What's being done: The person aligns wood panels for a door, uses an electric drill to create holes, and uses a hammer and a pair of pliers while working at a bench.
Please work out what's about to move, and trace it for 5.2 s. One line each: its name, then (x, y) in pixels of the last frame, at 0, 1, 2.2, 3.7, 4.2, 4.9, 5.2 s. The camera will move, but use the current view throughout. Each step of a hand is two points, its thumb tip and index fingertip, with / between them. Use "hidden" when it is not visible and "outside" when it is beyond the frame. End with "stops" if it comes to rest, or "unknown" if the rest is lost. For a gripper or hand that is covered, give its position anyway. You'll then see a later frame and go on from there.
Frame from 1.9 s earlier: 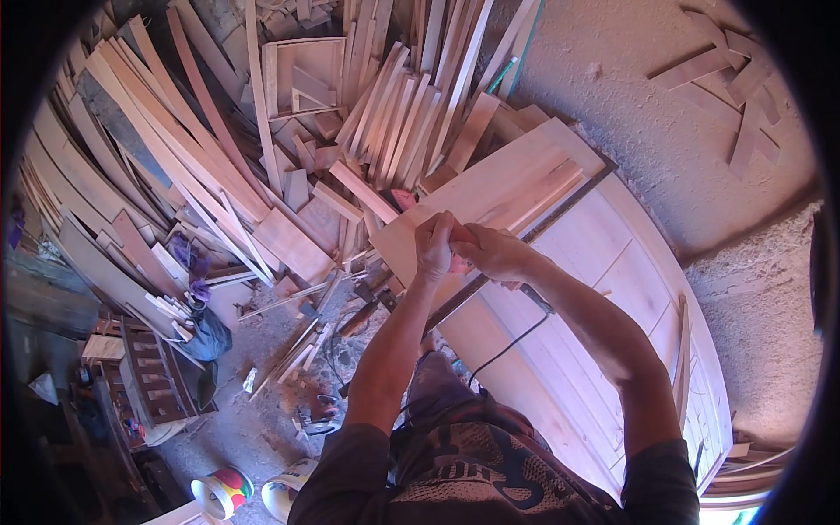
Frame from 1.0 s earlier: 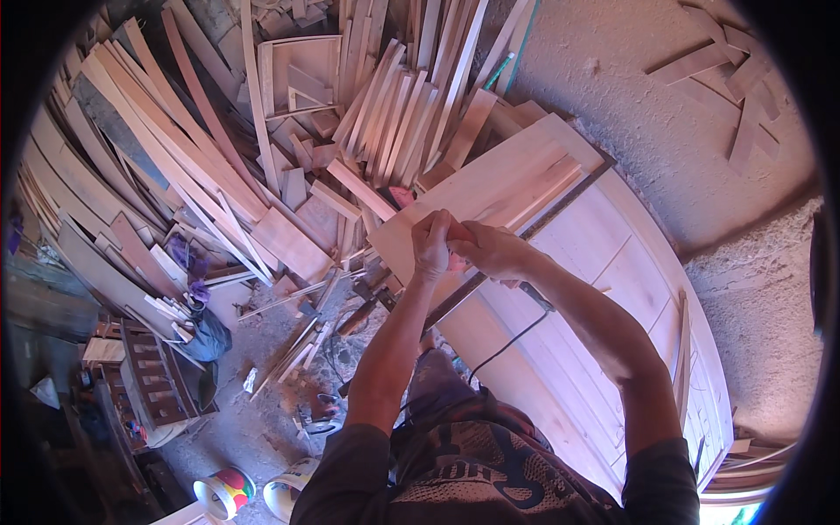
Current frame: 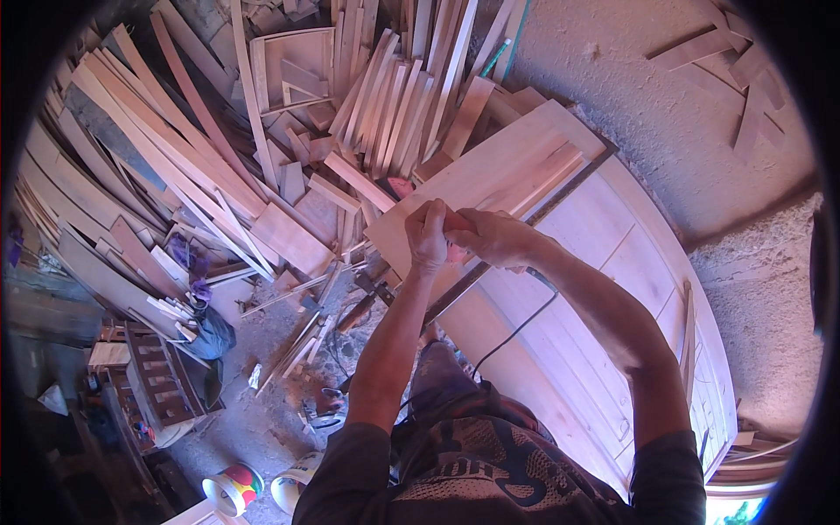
orange corded electric drill: (458, 232) (473, 213) (528, 345) (515, 398) outside outside outside
left hand: (438, 201)/(453, 222) (454, 178)/(465, 200) (535, 317)/(544, 305) (543, 367)/(546, 379) outside outside outside
right hand: (455, 237)/(459, 227) (468, 220)/(477, 214) (531, 393)/(548, 366) (495, 458)/(535, 452) (496, 502)/(499, 500) outside (420, 515)/(421, 508)

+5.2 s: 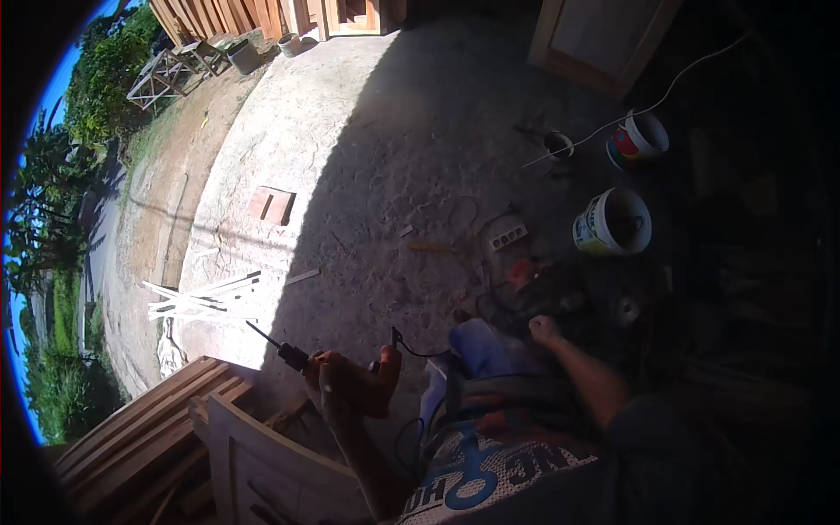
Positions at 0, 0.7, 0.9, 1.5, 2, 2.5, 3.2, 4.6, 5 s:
orange corded electric drill: (346, 378) (385, 239) (399, 227) (405, 223) (404, 230) (427, 225) (436, 195) (411, 219) (410, 222)
left hand: (324, 366)/(325, 357) (385, 221)/(386, 221) (398, 213)/(400, 216) (407, 211)/(406, 213) (405, 218)/(407, 219) (432, 216)/(435, 215) (446, 194)/(443, 188) (416, 219)/(417, 215) (415, 221)/(417, 215)
right hand: (528, 323)/(529, 326) (481, 288)/(481, 288) (487, 279)/(487, 277) (511, 248)/(517, 247) (514, 253)/(524, 247) (492, 284)/(493, 281) (522, 224)/(521, 222) (430, 213)/(427, 214) (425, 214)/(424, 214)

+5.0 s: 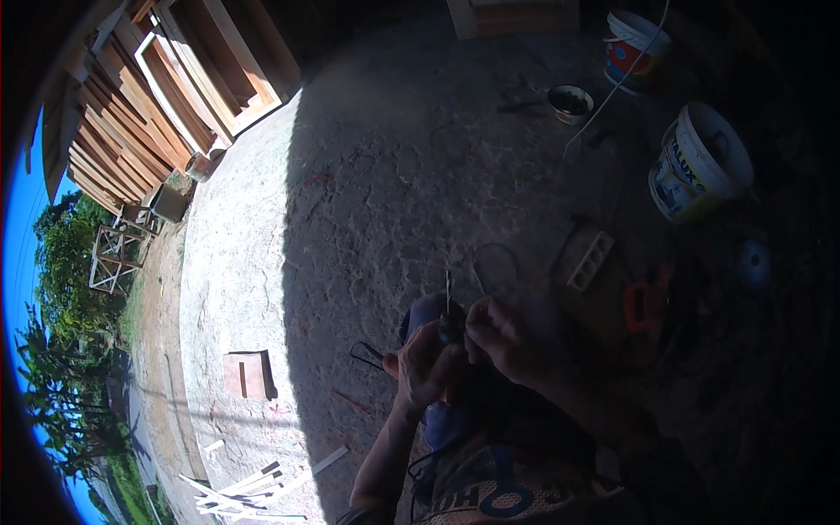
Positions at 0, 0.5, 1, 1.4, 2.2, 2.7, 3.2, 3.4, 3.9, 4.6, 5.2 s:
orange corded electric drill: (445, 354) (446, 345) (442, 348) (440, 348) (431, 353) (424, 359) (422, 357) (419, 357) (425, 359) (423, 365) (441, 373)
small metal chuck key: (469, 329) (475, 313) (468, 321) (469, 313) (456, 311) (446, 331) (442, 326) (439, 324) (437, 322) (433, 330) (458, 339)
left hand: (455, 348)/(450, 331) (456, 328)/(452, 300) (440, 329)/(448, 301) (444, 340)/(446, 317) (435, 343)/(428, 308) (422, 332)/(413, 317) (410, 330)/(404, 309) (405, 323)/(398, 304) (407, 329)/(407, 310) (418, 348)/(419, 326) (459, 374)/(447, 339)
right hand: (470, 327)/(467, 326) (477, 326)/(478, 317) (476, 310)/(471, 320) (475, 309)/(469, 310) (465, 316)/(457, 309) (455, 335)/(453, 324) (452, 333)/(452, 322) (448, 332)/(446, 322) (444, 327)/(442, 319) (440, 337)/(437, 329) (459, 341)/(457, 339)

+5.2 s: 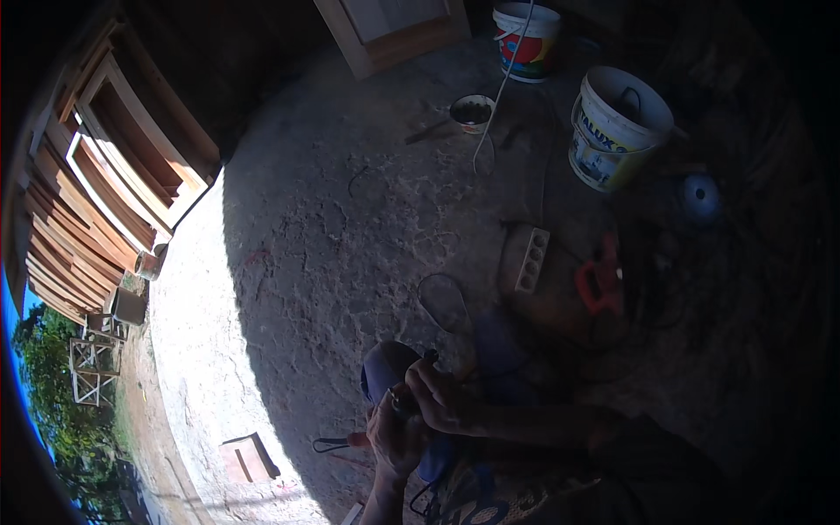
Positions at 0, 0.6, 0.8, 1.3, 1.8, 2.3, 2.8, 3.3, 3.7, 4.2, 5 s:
orange corded electric drill: (404, 417) (398, 404) (394, 408) (383, 383) (377, 347) (366, 336) (363, 343) (360, 351) (371, 353) (373, 364) (364, 356)
pair of pliers: (425, 131) (425, 131) (425, 131) (425, 131) (425, 131) (425, 131) (432, 141) (412, 214) (385, 232) (375, 306) (364, 319)
small metal chuck key: (411, 382) (400, 368) (394, 368) (392, 337) (390, 318) (374, 312) hidden hidden hidden (388, 343) (377, 334)
left hand: (422, 414)/(401, 385) (403, 401)/(383, 363) (405, 407)/(390, 372) (402, 372)/(383, 352) (391, 336)/(376, 328) (383, 321)/(369, 334) (373, 339)/(363, 345) (374, 337)/(361, 342) (388, 342)/(366, 346) (395, 352)/(370, 350) (378, 340)/(358, 346)
right hand: (411, 384)/(410, 382) (400, 353)/(402, 370) (394, 355)/(390, 369) (388, 326)/(394, 331) (388, 309)/(391, 322) (375, 300)/(385, 316) (446, 159)/(443, 147) (430, 226)/(429, 221) (401, 255)/(389, 255) (386, 333)/(389, 335) (404, 320)/(366, 291)

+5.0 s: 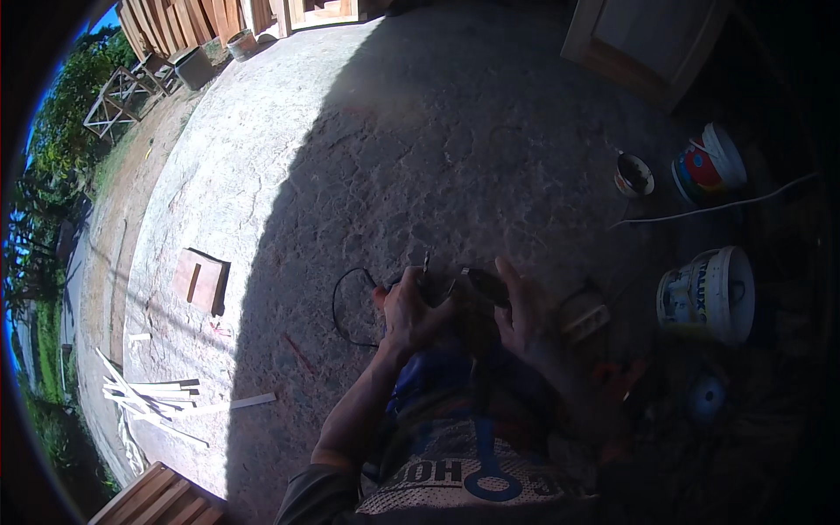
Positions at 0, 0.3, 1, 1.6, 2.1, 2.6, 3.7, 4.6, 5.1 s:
orange corded electric drill: (424, 297) (429, 300) (423, 293) (426, 301) (418, 304) (418, 309) (429, 318) (450, 298) (435, 308)
pair of pliers: (490, 286) (478, 295) (495, 264) (508, 238) stops
small metal chuck key: (453, 289) (454, 294) (455, 285) (456, 277) (449, 282) (446, 287) (458, 298) (484, 275) (465, 284)
left hand: (450, 296)/(424, 282) (454, 302)/(429, 284) (451, 294)/(424, 283) (448, 304)/(442, 280) (431, 299)/(429, 277) (436, 308)/(426, 291) (450, 324)/(445, 296) (470, 295)/(472, 277) (460, 294)/(460, 282)
right hand: (502, 307)/(504, 260) (506, 304)/(489, 260) (499, 283)/(508, 247) (461, 278)/(450, 281) (461, 285)/(454, 289) (457, 283)/(452, 296) (463, 291)/(460, 296) (489, 268)/(477, 268) (476, 279)/(468, 284)

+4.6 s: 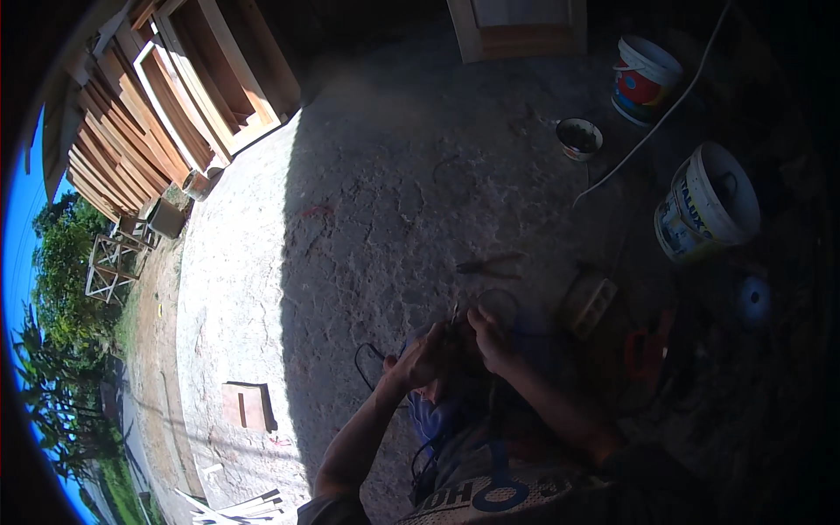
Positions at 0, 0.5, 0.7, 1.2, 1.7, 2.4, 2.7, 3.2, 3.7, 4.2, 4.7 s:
orange corded electric drill: (440, 357) (429, 372) (429, 372) (462, 367) (486, 380) (493, 376) (459, 369) (454, 370) (446, 364) (444, 363) (444, 354)
small metal chuck key: (469, 319) (451, 337) (450, 337) (480, 333) (506, 361) (515, 355) (476, 334) (473, 340) (466, 348) (458, 341) (465, 340)
left hand: (454, 347)/(452, 330) (444, 352)/(442, 339) (444, 354)/(439, 344) (477, 357)/(473, 326) (509, 374)/(498, 355) (514, 368)/(502, 354) (479, 359)/(451, 333) (491, 356)/(455, 343) (478, 358)/(448, 341) (468, 354)/(432, 338) (468, 351)/(434, 331)
right hand: (469, 311)/(460, 315) (457, 330)/(455, 334) (455, 331)/(452, 335) (486, 323)/(478, 327) (511, 348)/(504, 353) (518, 350)/(512, 358) (483, 329)/(474, 338) (478, 337)/(475, 350) (469, 342)/(473, 357) (461, 340)/(465, 355) (497, 279)/(489, 260)

